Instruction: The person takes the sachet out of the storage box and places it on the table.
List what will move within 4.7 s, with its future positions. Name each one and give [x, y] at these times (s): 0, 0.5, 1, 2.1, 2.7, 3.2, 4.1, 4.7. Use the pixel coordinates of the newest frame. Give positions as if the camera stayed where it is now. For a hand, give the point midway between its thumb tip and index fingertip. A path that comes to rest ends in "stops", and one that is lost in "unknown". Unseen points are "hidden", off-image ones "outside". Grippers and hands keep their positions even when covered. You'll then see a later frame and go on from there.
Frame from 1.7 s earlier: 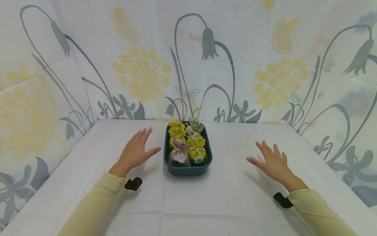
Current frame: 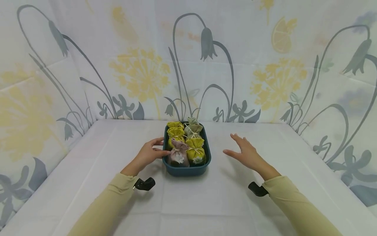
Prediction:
yellow sachet: [196, 151] [196, 151] [196, 151] [196, 151] [196, 153] [196, 152] [198, 141] [208, 134]
right hand: [229, 142] [222, 138] [214, 137] [199, 141] [197, 144] [198, 142] [202, 129] [212, 120]

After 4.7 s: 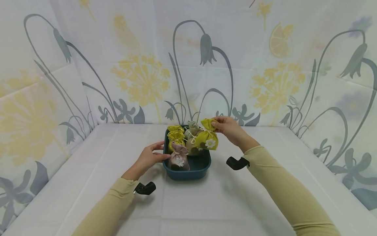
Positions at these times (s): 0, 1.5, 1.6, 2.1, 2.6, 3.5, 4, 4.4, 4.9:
yellow sachet: [207, 137] [221, 138] [221, 138] [218, 140] stops
right hand: [211, 123] [226, 126] [226, 126] [227, 127] [234, 128] [224, 131] [215, 129] [208, 127] [200, 129]

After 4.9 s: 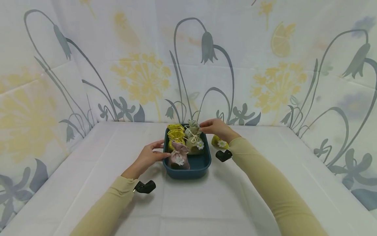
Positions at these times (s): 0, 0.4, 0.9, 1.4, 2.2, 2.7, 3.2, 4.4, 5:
olive-brown sachet: [194, 142] [194, 142] [195, 142] [196, 141] [207, 140] [224, 144] [234, 146] [237, 139] [237, 139]
right hand: [201, 128] [197, 131] [198, 131] [200, 128] [215, 125] [233, 129] [244, 131] [249, 129] [249, 131]

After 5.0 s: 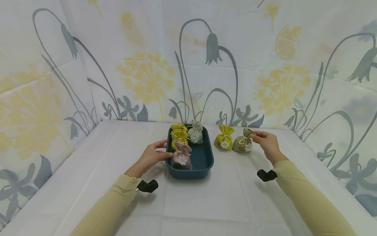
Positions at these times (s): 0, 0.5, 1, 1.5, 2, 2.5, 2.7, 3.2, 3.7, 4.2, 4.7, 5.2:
right hand: [252, 133] [257, 137] [251, 138] [242, 136] [233, 134] [224, 131] [220, 130] [216, 124] [208, 120] [202, 120] [200, 125] [199, 127]

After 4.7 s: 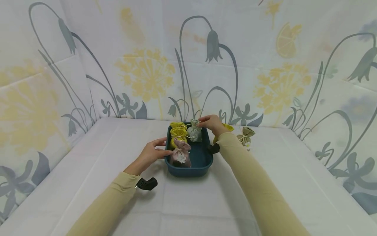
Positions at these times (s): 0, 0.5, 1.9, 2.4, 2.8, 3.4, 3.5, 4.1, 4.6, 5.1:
pale gray-green sachet: [195, 132] [195, 134] [199, 135] [214, 136] [228, 139] [244, 146] [245, 148] [246, 152] stops
right hand: [199, 123] [198, 125] [207, 123] [222, 125] [237, 128] [253, 136] [254, 138] [254, 142] [253, 139] [254, 135]

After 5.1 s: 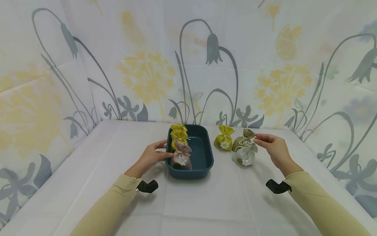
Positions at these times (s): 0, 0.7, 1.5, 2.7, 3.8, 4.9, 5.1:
pink sachet: [181, 157] [181, 157] [181, 157] [181, 157] [181, 157] [184, 153] [186, 151]
right hand: [255, 137] [247, 135] [233, 133] [205, 130] [184, 144] [189, 141] [193, 139]

